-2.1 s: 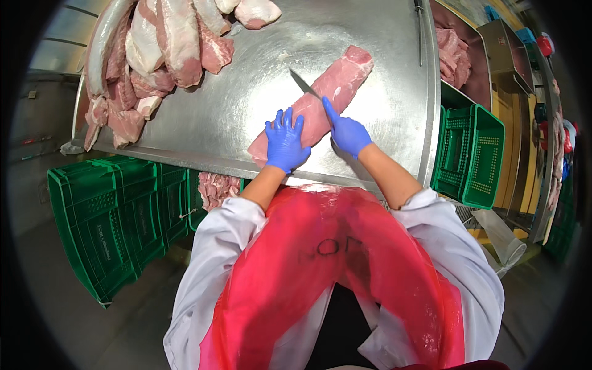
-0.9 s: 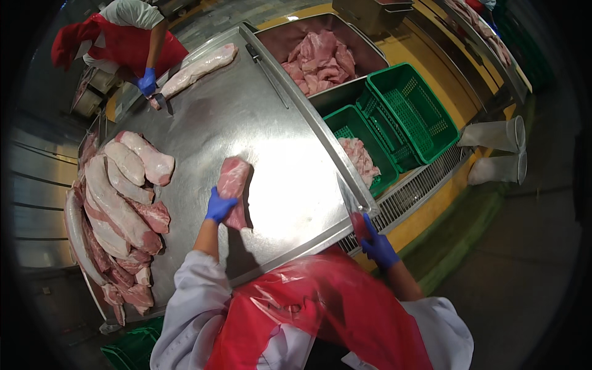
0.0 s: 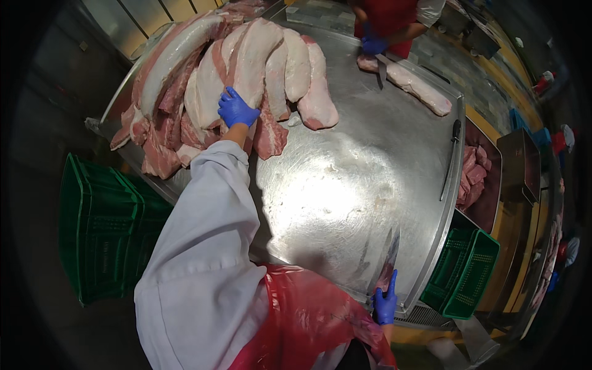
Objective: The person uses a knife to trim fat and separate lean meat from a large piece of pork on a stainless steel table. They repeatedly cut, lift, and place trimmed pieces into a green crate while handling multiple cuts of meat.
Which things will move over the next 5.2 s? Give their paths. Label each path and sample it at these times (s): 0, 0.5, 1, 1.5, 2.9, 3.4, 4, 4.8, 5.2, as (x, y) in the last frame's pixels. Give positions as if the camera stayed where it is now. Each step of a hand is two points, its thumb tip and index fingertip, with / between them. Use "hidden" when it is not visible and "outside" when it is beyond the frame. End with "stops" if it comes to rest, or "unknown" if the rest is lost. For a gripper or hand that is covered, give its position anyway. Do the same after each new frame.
large knife with black handle: (388, 268) (380, 279) (397, 251) (411, 231) (398, 182) (361, 223) (373, 187) (347, 233) (329, 255)
long fat-covered pork loin: (250, 74) (255, 112) (351, 239) (346, 218) (361, 203) (351, 201) (350, 195) (343, 200) (342, 202)
left hand: (257, 108)/(229, 88) (260, 142)/(244, 143) (319, 239)/(335, 207) (327, 248)/(320, 209) (385, 176)/(396, 167) (381, 161)/(388, 149) (325, 222)/(339, 198) (335, 221)/(347, 199) (329, 228)/(342, 212)
right hand: (379, 290)/(397, 271) (366, 300)/(388, 283) (383, 270)/(393, 260) (398, 244)/(406, 234) (390, 193)/(406, 177) (358, 235)/(375, 216) (366, 206)/(381, 186) (342, 241)/(358, 221) (321, 267)/(340, 249)

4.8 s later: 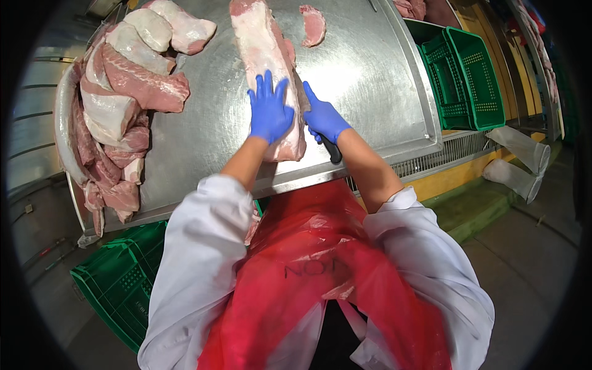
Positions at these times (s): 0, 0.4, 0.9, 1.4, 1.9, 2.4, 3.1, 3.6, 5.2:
large knife with black handle: (305, 104) (308, 139) (335, 179) (430, 157) (431, 136) (394, 102) (396, 105) (421, 153) (292, 93)
long fat-covered pork loin: (269, 76) (268, 77) (232, 62) (234, 54) (234, 54) (234, 54) (236, 60) (234, 61) (267, 72)
small oval pork trimming: (313, 25) (313, 25) (313, 25) (311, 19) (290, 33) (131, 220) hidden hidden hidden
long pork strip: (294, 69) (294, 69) (294, 69) (306, 4) (394, 41) (190, 175) hidden hidden hidden
left hand: (284, 103)/(277, 74) (284, 114)/(283, 90) (262, 101)/(252, 79) (328, 36)/(307, 20) (281, 45)/(282, 34) (142, 231)/(130, 203) (243, 79)/(212, 65) (233, 63)/(234, 55) (277, 102)/(272, 72)
right hand: (306, 115)/(307, 85) (310, 156)/(312, 125) (360, 216)/(353, 178) (433, 191)/(442, 157) (434, 159)/(437, 126) (411, 129)/(406, 94) (411, 134)/(408, 99) (423, 181)/(430, 150) (285, 101)/(297, 73)

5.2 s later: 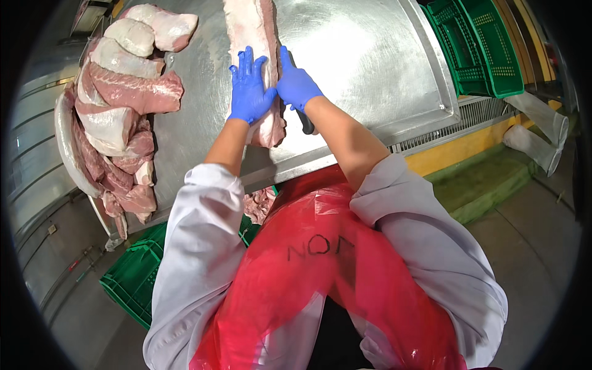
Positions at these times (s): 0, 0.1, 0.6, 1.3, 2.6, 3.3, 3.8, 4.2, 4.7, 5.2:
large knife with black handle: (289, 74) (285, 78) (296, 176) (412, 123) (307, 84) (271, 95) (275, 81) (251, 99) (248, 133) (271, 135)
long fat-covered pork loin: (256, 57) (253, 61) (250, 67) (249, 76) (273, 76) (257, 98) (256, 95) (268, 88) stops
thin pork strip: hidden hidden hidden hidden (257, 54) (176, 186) hidden hidden hidden hidden
left hand: (274, 86)/(263, 56) (270, 84)/(260, 54) (260, 62)/(249, 37) (240, 57)/(224, 55) (257, 56)/(250, 59) (162, 197)/(161, 197) (247, 143)/(236, 132) (234, 119)/(234, 121) (230, 123)/(230, 123) (221, 133)/(218, 133)
right hand: (281, 85)/(291, 52) (280, 88)/(289, 56) (312, 191)/(301, 161) (418, 154)/(422, 116) (314, 89)/(294, 63) (293, 116)/(276, 83) (289, 100)/(279, 64) (261, 120)/(257, 83) (258, 156)/(259, 118) (288, 161)/(280, 120)

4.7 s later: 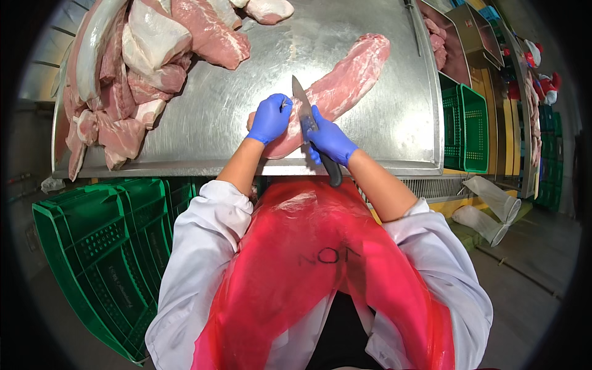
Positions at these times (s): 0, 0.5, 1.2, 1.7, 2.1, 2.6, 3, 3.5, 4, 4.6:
large knife with black handle: (307, 118) (332, 127) (297, 147) (275, 126) (263, 151) (318, 126) (306, 123) (357, 133) (294, 125) (304, 156)
small flat pork trimming: hidden hidden hidden (266, 109) (189, 145) (200, 217) hidden hidden hidden hidden
left hand: (289, 104)/(286, 105) (268, 109)/(261, 109) (277, 108)/(270, 112) (267, 111)/(265, 115) (181, 155)/(178, 146) (194, 222)/(197, 224) (198, 220)/(190, 220) (275, 143)/(268, 145) (287, 136)/(282, 141) (271, 131)/(272, 133)
right hand: (311, 139)/(318, 112) (341, 151)/(342, 120) (303, 159)/(303, 129) (275, 140)/(273, 115) (294, 163)/(272, 138) (343, 136)/(324, 116) (332, 134)/(314, 115) (380, 145)/(364, 123) (320, 144)/(306, 117) (318, 173)/(306, 143)

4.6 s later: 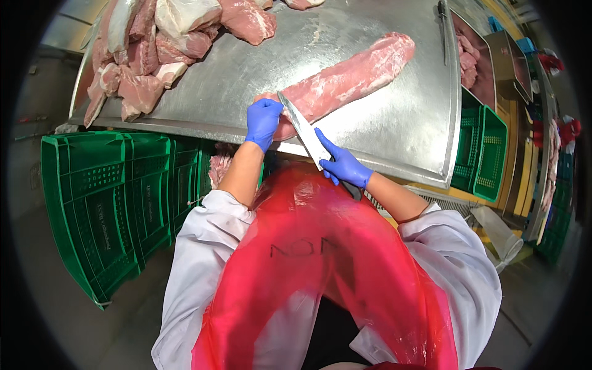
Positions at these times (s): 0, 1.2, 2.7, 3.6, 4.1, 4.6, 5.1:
large knife with black handle: (309, 137) (399, 64) (360, 77) (366, 93) (363, 95) (364, 104) (399, 132)
long fat-covered pork loin: (338, 85) (351, 87) (356, 84) (354, 87) (355, 86) (358, 87) (359, 91)
left hand: (282, 107)/(282, 109) (290, 100)/(297, 73) (282, 81)/(279, 75) (337, 74)/(333, 83) (336, 68)/(331, 73) (335, 60)/(332, 65) (330, 67)/(328, 68)
right hand: (318, 157)/(314, 125) (401, 76)/(406, 58) (381, 98)/(365, 73) (381, 105)/(363, 81) (377, 107)/(358, 84) (384, 116)/(359, 99) (420, 137)/(391, 122)

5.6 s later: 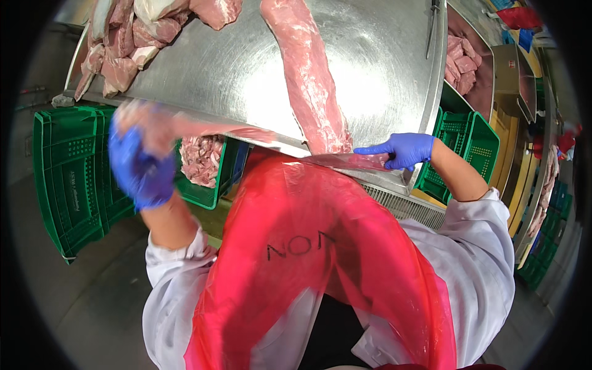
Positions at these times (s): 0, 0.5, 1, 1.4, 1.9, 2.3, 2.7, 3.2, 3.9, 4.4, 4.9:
large knife with black handle: (356, 162) (386, 120) (401, 172) (393, 202) (403, 189) (417, 183) (413, 180) (418, 146) (415, 134) (416, 103) (399, 87)
long fat-covered pork loin: (308, 77) (308, 77) (313, 75) (320, 75) (333, 60) (353, 54) (364, 50) (366, 52) (345, 40) (357, 43) (354, 39)
long fatty pork strip: (190, 127) (176, 170) hidden hidden hidden hidden hidden hidden hidden hidden hidden
left hand: (131, 136)/(135, 109) (164, 172)/(154, 163) (305, 80)/(327, 71) (332, 65)/(340, 60) (307, 45)/(322, 27) (378, 98)/(390, 90) (394, 88)/(406, 79) (388, 82)/(392, 77) (388, 89)/(384, 83) (392, 74)/(391, 71) (395, 66)/(393, 62)
right hand: (390, 164)/(357, 147) (389, 146)/(393, 113) (394, 179)/(412, 157) (378, 217)/(400, 202) (392, 207)/(410, 191) (403, 202)/(421, 186) (401, 197)/(419, 181) (407, 157)/(423, 144) (400, 146)/(419, 136) (399, 115)/(425, 105) (391, 101)/(408, 84)

